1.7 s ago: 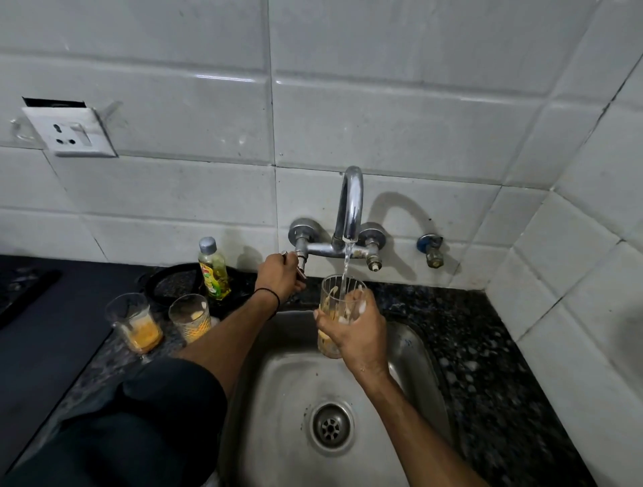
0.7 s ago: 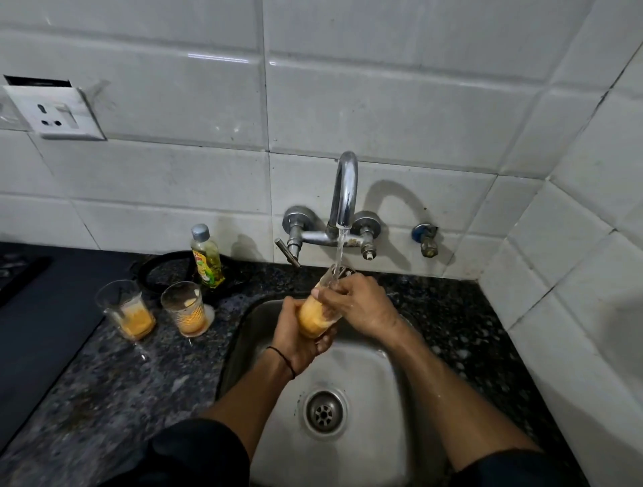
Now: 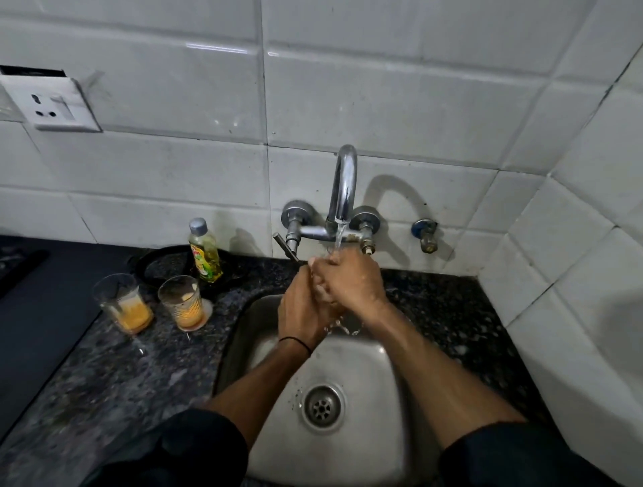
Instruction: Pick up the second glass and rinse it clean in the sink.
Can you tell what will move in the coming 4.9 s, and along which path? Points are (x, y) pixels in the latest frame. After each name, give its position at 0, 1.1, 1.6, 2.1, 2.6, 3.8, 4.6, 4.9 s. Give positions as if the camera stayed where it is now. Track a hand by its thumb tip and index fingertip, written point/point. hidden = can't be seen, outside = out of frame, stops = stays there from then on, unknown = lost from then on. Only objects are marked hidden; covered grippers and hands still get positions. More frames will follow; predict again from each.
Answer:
tall ribbed clear glass: (327, 289) (320, 299) (314, 309) (317, 319) (314, 325) (312, 348) (308, 339) (312, 339)
left hand: (345, 294)/(323, 272) (334, 325)/(325, 288) (332, 334)/(329, 301) (338, 342)/(332, 315) (335, 347)/(324, 318) (334, 367)/(327, 336) (322, 364)/(317, 336) (331, 363)/(323, 330)
right hand: (310, 257)/(320, 278) (320, 313)/(309, 311) (318, 319)/(320, 325) (313, 302)/(317, 318) (304, 300)/(309, 316) (316, 308)/(320, 327) (309, 310)/(314, 326) (312, 305)/(312, 320)

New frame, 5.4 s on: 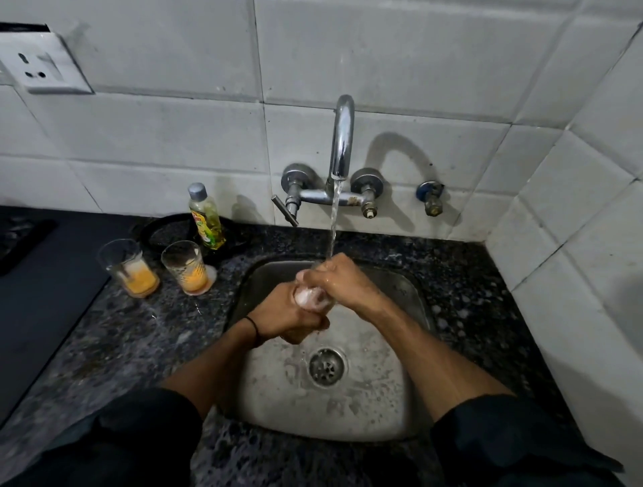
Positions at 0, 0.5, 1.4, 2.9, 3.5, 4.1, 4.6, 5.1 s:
tall ribbed clear glass: (306, 306) (309, 293) (314, 301) (315, 279) (318, 283) (317, 278) (320, 288) (322, 304)
left hand: (326, 326)/(320, 303) (321, 314)/(310, 281) (320, 312)/(328, 309) (325, 301)/(311, 275) (337, 303)/(323, 278) (328, 301)/(314, 275) (330, 274)/(324, 253) (346, 245)/(337, 267)
right hand: (301, 275)/(312, 291) (299, 265)/(304, 276) (333, 260)/(327, 277) (306, 254)/(307, 269) (302, 252)/(309, 271) (308, 250)/(312, 267) (332, 296)/(329, 299) (346, 282)/(328, 288)

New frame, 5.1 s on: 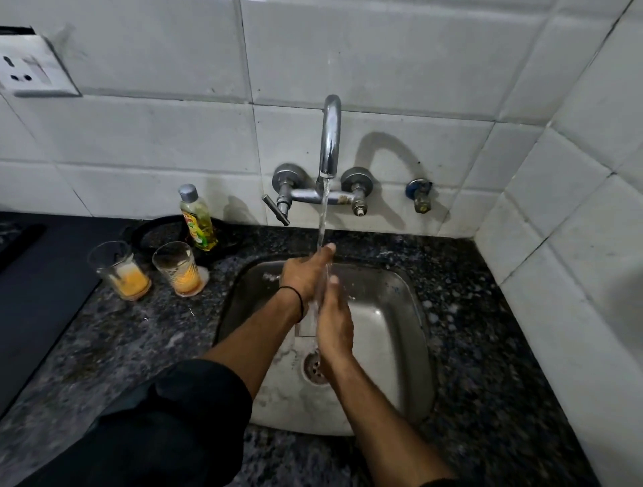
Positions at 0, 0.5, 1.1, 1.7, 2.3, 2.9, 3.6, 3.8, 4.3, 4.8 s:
tall ribbed clear glass: (314, 301) (316, 293) (319, 297) (321, 291) (319, 297) (320, 281) (318, 309) (326, 303) (326, 301) (317, 299)
left hand: (336, 242)/(329, 265) (310, 251)/(323, 259) (307, 259)/(316, 266) (310, 262)/(329, 288) (325, 282)/(334, 300) (334, 310)/(313, 274) (339, 260)/(323, 263) (351, 259)/(326, 262) (351, 267)/(331, 251) (341, 254)/(337, 267)
right hand: (337, 279)/(320, 285) (318, 260)/(319, 277) (311, 250)/(303, 265) (320, 253)/(313, 265) (315, 251)/(311, 258) (315, 250)/(328, 255) (332, 306)/(306, 315) (352, 287)/(325, 296) (349, 277)/(315, 291) (342, 260)/(312, 272)

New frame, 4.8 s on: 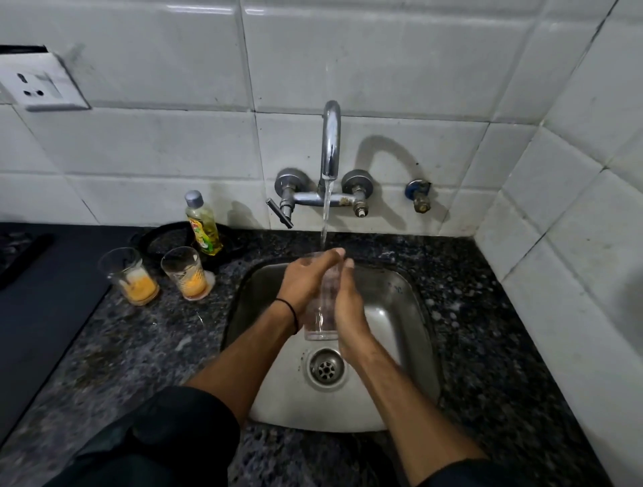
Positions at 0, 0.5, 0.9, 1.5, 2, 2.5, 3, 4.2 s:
tall ribbed clear glass: (323, 297) (328, 294) (321, 284) (312, 277) (320, 273) (312, 267) (315, 268) (316, 275)
left hand: (344, 252)/(340, 265) (319, 264)/(347, 280) (346, 298)/(321, 273) (319, 309)/(322, 280) (289, 198)/(288, 223) (280, 211)/(285, 213) (281, 211)/(286, 214) (311, 242)/(295, 246)
right hand: (346, 259)/(317, 272) (329, 249)/(333, 250) (306, 264)/(315, 281) (305, 270)/(314, 280) (304, 276)/(317, 280) (295, 268)/(311, 277) (298, 268)/(316, 280) (321, 261)/(319, 275)

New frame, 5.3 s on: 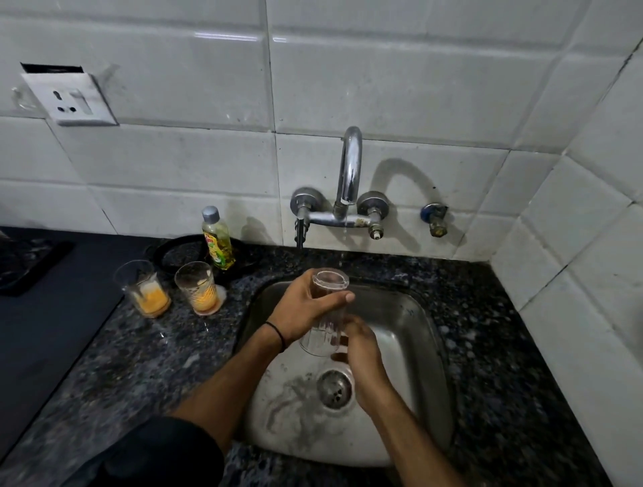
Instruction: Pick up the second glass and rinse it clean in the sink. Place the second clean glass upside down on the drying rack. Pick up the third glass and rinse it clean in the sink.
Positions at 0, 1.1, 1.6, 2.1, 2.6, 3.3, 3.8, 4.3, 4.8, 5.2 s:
tall ribbed clear glass: (325, 312) (335, 288) (323, 311) (262, 304) (47, 256) outside outside outside outside outside
left hand: (350, 297)/(338, 277) (337, 302)/(337, 263) (325, 319)/(325, 288) (254, 294)/(259, 273) outside outside outside outside outside (23, 322)/(33, 313)
right hand: (344, 322)/(329, 316) (314, 320)/(331, 286) (305, 343)/(320, 310) (232, 322)/(255, 285) outside outside outside outside outside (68, 256)/(62, 254)

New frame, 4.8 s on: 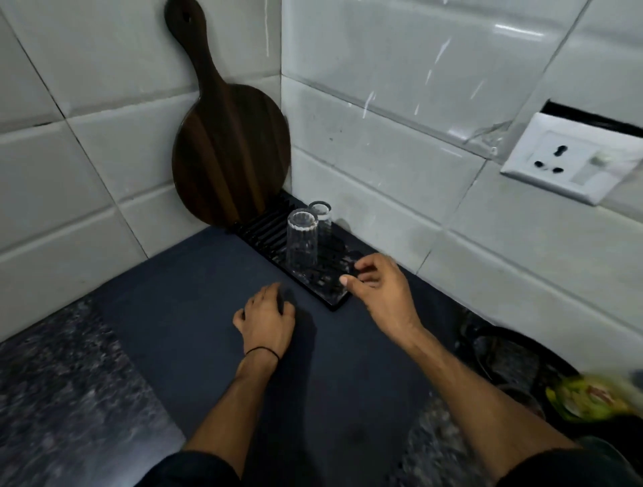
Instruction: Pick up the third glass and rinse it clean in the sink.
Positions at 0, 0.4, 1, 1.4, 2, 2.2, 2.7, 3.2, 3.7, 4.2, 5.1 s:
patterned clear glass: (473, 388) (473, 388) (473, 388) (516, 419) outside outside outside outside outside outside outside
left hand: (285, 303)/(278, 286) (392, 408)/(392, 392) outside/(520, 485) outside/(513, 481) outside outside outside outside outside outside outside
right hand: (343, 278)/(354, 270) (516, 397)/(519, 397) outside (569, 485)/(610, 450) outside outside outside outside outside outside outside

